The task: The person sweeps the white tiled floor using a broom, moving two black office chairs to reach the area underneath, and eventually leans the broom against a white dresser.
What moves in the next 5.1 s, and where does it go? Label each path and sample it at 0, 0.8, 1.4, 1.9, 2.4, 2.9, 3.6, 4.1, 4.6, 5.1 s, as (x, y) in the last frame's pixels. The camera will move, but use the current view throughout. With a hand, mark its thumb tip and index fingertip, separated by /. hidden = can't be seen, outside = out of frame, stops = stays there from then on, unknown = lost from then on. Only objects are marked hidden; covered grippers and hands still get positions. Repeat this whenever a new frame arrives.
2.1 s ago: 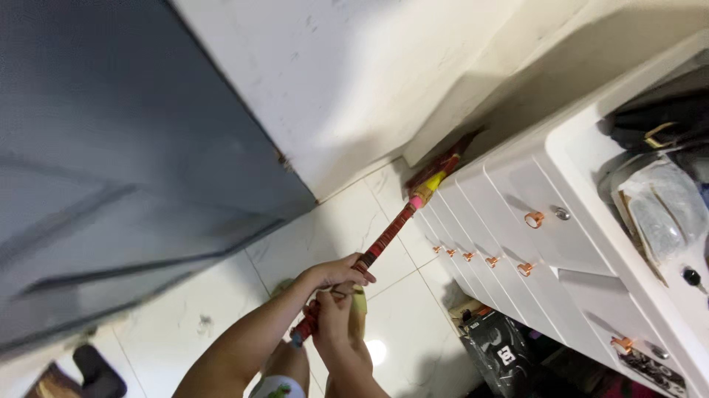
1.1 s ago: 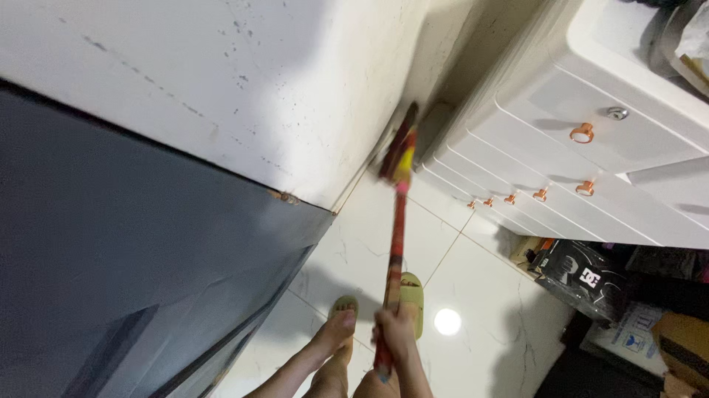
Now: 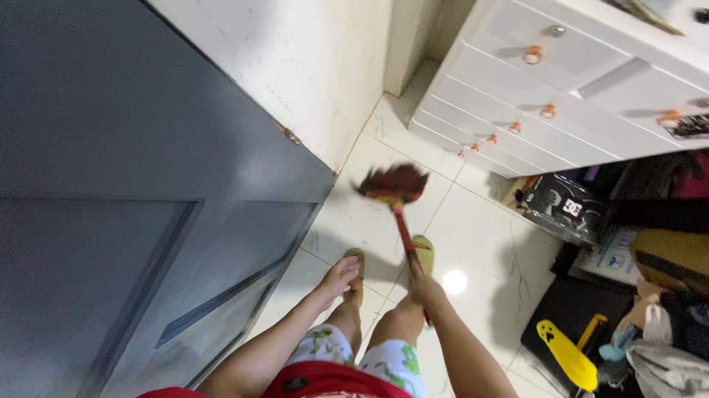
red and yellow broom: (402, 224) (404, 181) (434, 298) (491, 177) (531, 84) outside outside outside outside (510, 16)
left hand: (355, 271)/(356, 260) (421, 307)/(414, 295) (472, 335)/(478, 315) (507, 177)/(510, 162) (561, 76)/(568, 46) outside outside outside outside outside
right hand: (417, 283)/(417, 255) (436, 215)/(429, 202) (503, 357)/(485, 331) outside outside outside outside outside outside outside

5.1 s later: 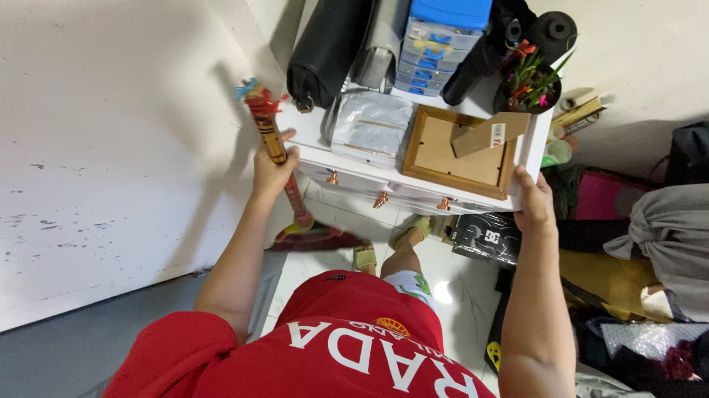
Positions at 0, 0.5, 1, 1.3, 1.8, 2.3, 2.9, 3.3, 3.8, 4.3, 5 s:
red and yellow broom: (288, 182) (286, 173) (305, 195) (385, 273) (513, 333) (493, 231) (475, 276) (508, 240) (480, 244) (472, 321) (439, 311)
white plastic dresser: (399, 166) (384, 160) (374, 163) (345, 150) stops
left hand: (297, 150)/(293, 133) (289, 133)/(283, 120) (303, 166)/(282, 153) (397, 269)/(400, 272) outside (450, 338)/(455, 318) (416, 354)/(414, 338) (412, 355)/(410, 340) (407, 353)/(405, 339) (419, 357)/(417, 343) (472, 318)/(470, 311)
right hand: (521, 169)/(517, 162) (508, 177)/(510, 167) (536, 191)/(522, 189) (489, 296)/(470, 303) outside (475, 300)/(489, 281) (473, 338)/(481, 321) (513, 284)/(513, 266) (474, 277)/(475, 272) (490, 397)/(490, 367) (525, 314)/(514, 312)

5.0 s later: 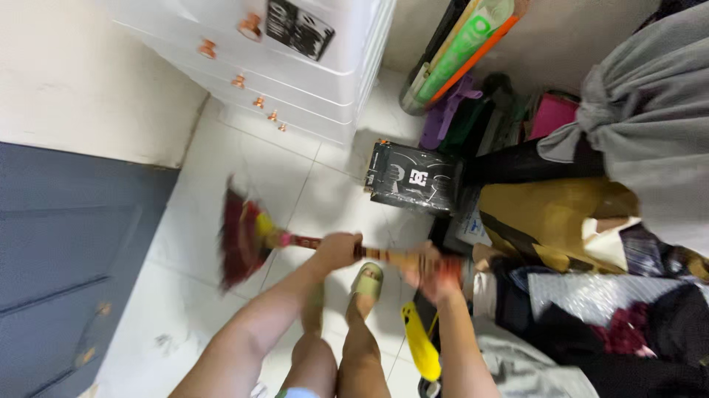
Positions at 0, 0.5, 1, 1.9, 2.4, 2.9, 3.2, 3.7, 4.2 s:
red and yellow broom: (312, 243) (356, 205) (353, 176) (362, 177) (361, 170) (342, 160) (339, 185) (360, 321) (423, 354)
black DC shoe box: (415, 178) (412, 179) (388, 169) (392, 160) (398, 159) (384, 143) stops
left hand: (357, 255)/(356, 246) (364, 214)/(357, 190) (363, 181)/(343, 153) (373, 179)/(370, 176) (368, 177)/(371, 170) (348, 167)/(344, 158) (345, 192)/(344, 184) (391, 371)/(404, 364) outside
right hand: (426, 251)/(415, 250) (453, 192)/(454, 196) (412, 197)/(407, 192) (427, 183)/(424, 184) (442, 179)/(431, 176) (387, 169)/(379, 170) (379, 187)/(371, 191) outside/(401, 379) outside

